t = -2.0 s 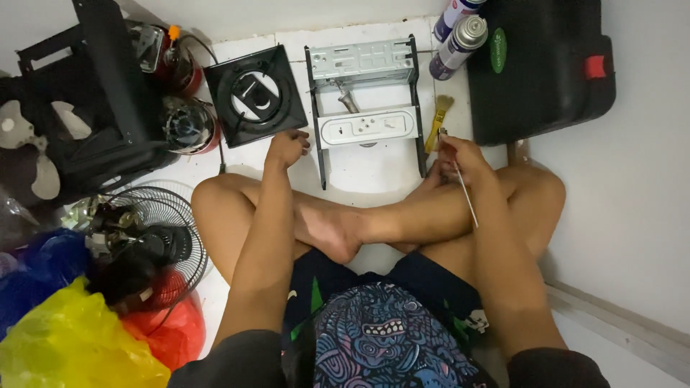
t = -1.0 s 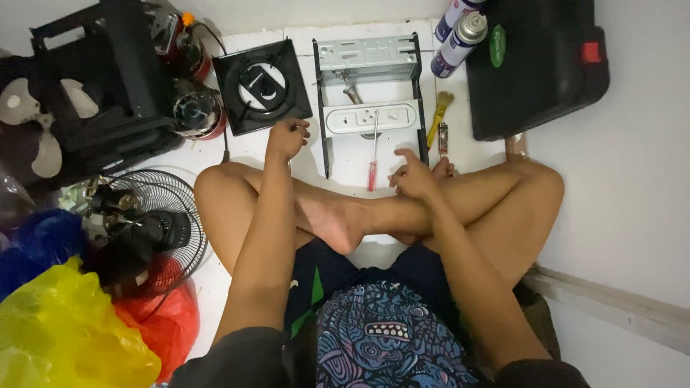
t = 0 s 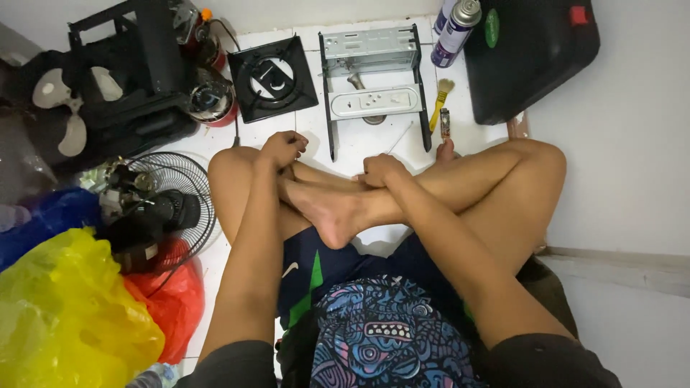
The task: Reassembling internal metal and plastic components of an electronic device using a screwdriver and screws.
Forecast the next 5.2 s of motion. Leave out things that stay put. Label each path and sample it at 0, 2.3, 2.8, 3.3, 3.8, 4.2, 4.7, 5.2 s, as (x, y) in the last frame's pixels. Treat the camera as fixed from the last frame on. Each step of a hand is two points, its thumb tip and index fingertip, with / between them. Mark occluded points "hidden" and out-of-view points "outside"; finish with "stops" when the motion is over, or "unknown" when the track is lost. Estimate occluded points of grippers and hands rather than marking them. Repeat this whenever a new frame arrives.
red-handled screwdriver: (388, 153) hidden (397, 53) (393, 37) (394, 41) (408, 43) (366, 71) (334, 59)
left hand: (304, 144)/(304, 143) (274, 107)/(287, 106) (325, 37)/(328, 34) (330, 34)/(327, 30) (323, 68)/(299, 60) (324, 73)/(315, 68) (317, 72)/(320, 74) (319, 75)/(325, 77)

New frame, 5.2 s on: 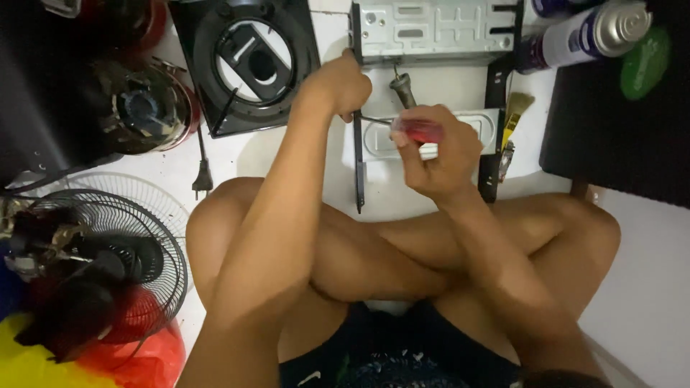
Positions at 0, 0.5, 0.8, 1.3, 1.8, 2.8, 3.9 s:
red-handled screwdriver: (401, 126) (408, 128) (413, 129) (405, 135) (407, 136) (385, 138) (372, 131)
left hand: (345, 87)/(348, 76) (350, 95)/(354, 89) (344, 102)/(347, 95) (347, 117)/(345, 120) (350, 122)/(347, 120) stops
right hand: (398, 129)/(406, 115) (414, 134)/(422, 119) (420, 132)/(429, 119) (407, 140)/(417, 125) (410, 141)/(418, 126) (384, 144)/(388, 125) (394, 155)/(402, 140)

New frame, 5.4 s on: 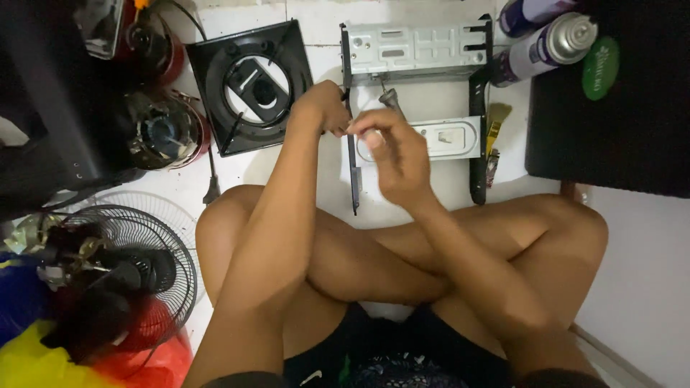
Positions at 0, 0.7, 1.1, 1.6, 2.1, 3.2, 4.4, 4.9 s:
red-handled screwdriver: (367, 135) (353, 108) (361, 94) (366, 94) (370, 90) (368, 96) (361, 111) (351, 110)
left hand: (344, 116)/(339, 121) (374, 52)/(368, 48) (379, 45)/(409, 80) (379, 50)/(401, 78) (387, 62)/(398, 76) (385, 61)/(406, 78) (339, 118)/(339, 129) (344, 118)/(338, 129)
right hand: (370, 132)/(354, 127) (365, 96)/(372, 95) (370, 90)/(361, 88) (372, 89)/(373, 58) (391, 80)/(371, 72) (388, 89)/(382, 58) (404, 89)/(367, 94) (376, 91)/(355, 97)

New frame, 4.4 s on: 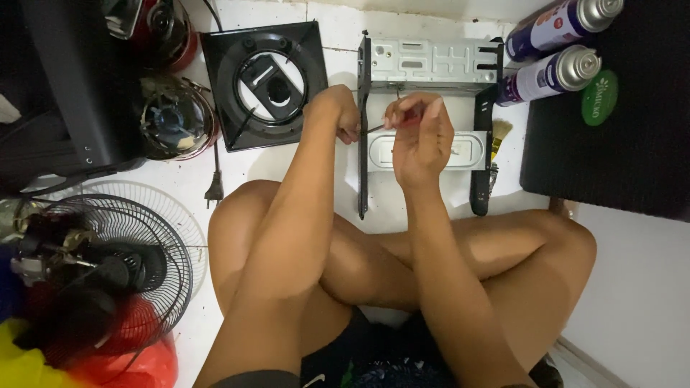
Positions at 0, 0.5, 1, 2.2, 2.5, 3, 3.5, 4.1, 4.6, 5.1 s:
red-handled screwdriver: (397, 123) (388, 121) (397, 122) (415, 121) (434, 121) (526, 154) (528, 168) (541, 170) (535, 168) (522, 166)
left hand: (355, 128)/(353, 138) (361, 128)/(353, 138) (363, 133)/(352, 140) (369, 134)/(352, 141) (369, 135)/(353, 139) (359, 113)/(354, 112) (360, 109)/(356, 122) (359, 106)/(347, 110) (307, 81)/(307, 86) (306, 78)/(308, 88)
right hand: (443, 105)/(404, 107) (415, 105)/(392, 109) (432, 109)/(419, 108) (478, 102)/(443, 101) (507, 107)/(472, 103) (583, 143)/(543, 143) (579, 146)/(545, 147) (591, 151)/(556, 147) (588, 145)/(553, 147) (578, 144)/(544, 144)

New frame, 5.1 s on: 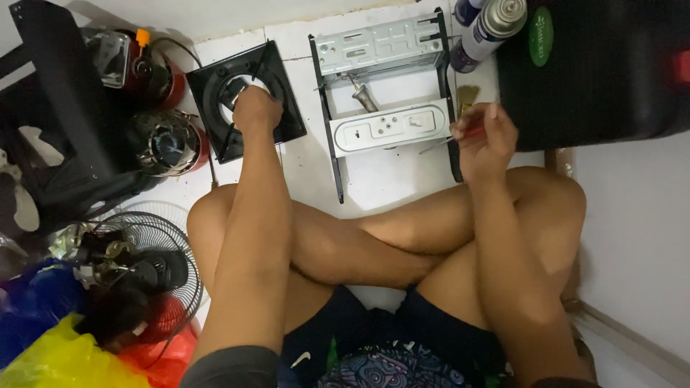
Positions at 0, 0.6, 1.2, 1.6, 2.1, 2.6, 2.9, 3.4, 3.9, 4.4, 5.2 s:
red-handled screwdriver: (457, 137) (458, 135) (394, 145) (378, 141) (371, 146) (369, 148) (361, 151) (321, 146) (319, 151) stops
left hand: (266, 101)/(270, 109) (200, 57)/(204, 48) (332, 140)/(324, 142) (327, 147)/(322, 149) (324, 152)/(322, 149) (321, 152)/(322, 149) (321, 149)/(320, 151) (326, 147)/(321, 150) (325, 149)/(320, 147) (324, 147)/(321, 152) (325, 149)/(325, 151)
right hand: (501, 104)/(473, 112) (482, 113)/(478, 101) (420, 136)/(404, 128) (398, 135)/(385, 129) (388, 141)/(375, 137) (386, 143)/(374, 139) (369, 150)/(362, 146) (317, 137)/(327, 131) (318, 130)/(328, 142) (331, 132)/(337, 145) (331, 131)/(342, 142)

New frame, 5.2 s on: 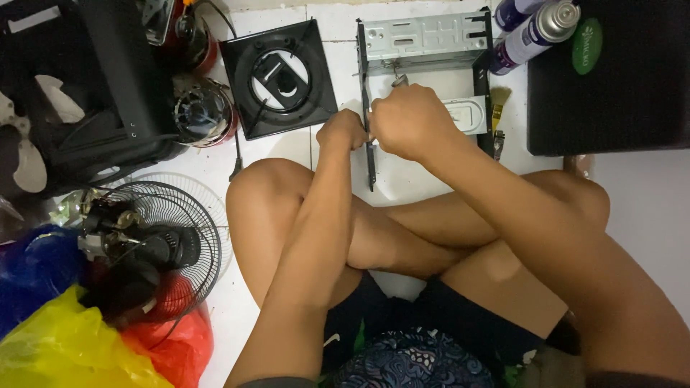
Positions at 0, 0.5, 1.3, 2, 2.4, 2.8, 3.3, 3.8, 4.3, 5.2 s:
red-handled screwdriver: (372, 138) (375, 136) (391, 133) (386, 129) (384, 132) (382, 127) (380, 138) (381, 131) (379, 125) (376, 126)
right hand: (386, 116)/(396, 129) (381, 123)/(383, 116) (372, 130)/(388, 122) (390, 121)/(385, 107) (400, 117)/(402, 106) (398, 115)/(381, 111) (388, 123)/(393, 126) (390, 112)/(385, 117) (371, 118)/(385, 112) (389, 117)/(373, 115)

